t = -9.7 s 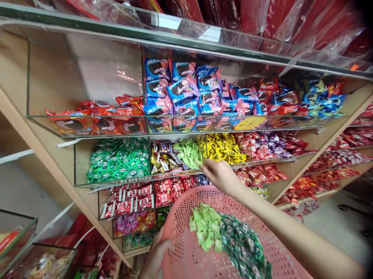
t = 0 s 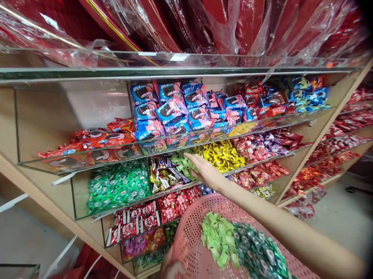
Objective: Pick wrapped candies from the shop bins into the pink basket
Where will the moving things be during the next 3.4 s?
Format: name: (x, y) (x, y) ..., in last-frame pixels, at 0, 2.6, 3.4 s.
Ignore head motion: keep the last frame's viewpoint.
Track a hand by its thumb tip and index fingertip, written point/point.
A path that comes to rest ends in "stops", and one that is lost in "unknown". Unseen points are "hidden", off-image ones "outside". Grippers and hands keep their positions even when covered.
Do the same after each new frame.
pink perforated plastic basket: (236, 248) (243, 246) (246, 245)
left hand: (179, 245)/(184, 237) (193, 268)/(189, 241) (191, 272)/(187, 243)
right hand: (195, 170)/(184, 155) (194, 175)/(191, 176) (227, 203)/(221, 207)

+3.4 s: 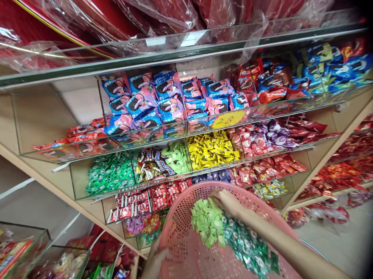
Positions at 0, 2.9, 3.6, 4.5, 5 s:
pink perforated plastic basket: (226, 239) (201, 229) (213, 241) (200, 230) (214, 244)
light green wrapped candy: hidden (171, 162) (199, 203) hidden hidden
left hand: (167, 253)/(170, 229) (161, 236)/(165, 225) (160, 246)/(166, 224) (157, 240)/(165, 217) (160, 244)/(167, 226)
right hand: (213, 197)/(208, 201) (173, 164)/(173, 163) (197, 196)/(201, 200) (174, 157)/(176, 161) (202, 204)/(210, 216)

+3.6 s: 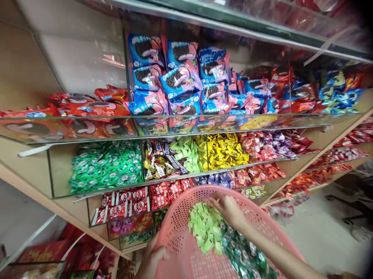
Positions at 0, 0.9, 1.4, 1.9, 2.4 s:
pink perforated plastic basket: (224, 243) (217, 234) (225, 247) (224, 236) (221, 234)
left hand: (165, 253)/(169, 226) (167, 248)/(172, 219) (165, 250)/(169, 228) (169, 248)/(173, 223) (173, 231)/(175, 220)
right hand: (208, 197)/(209, 200) (190, 153)/(190, 157) (213, 205)/(219, 217) (212, 203)/(214, 211) (199, 162)/(194, 160)

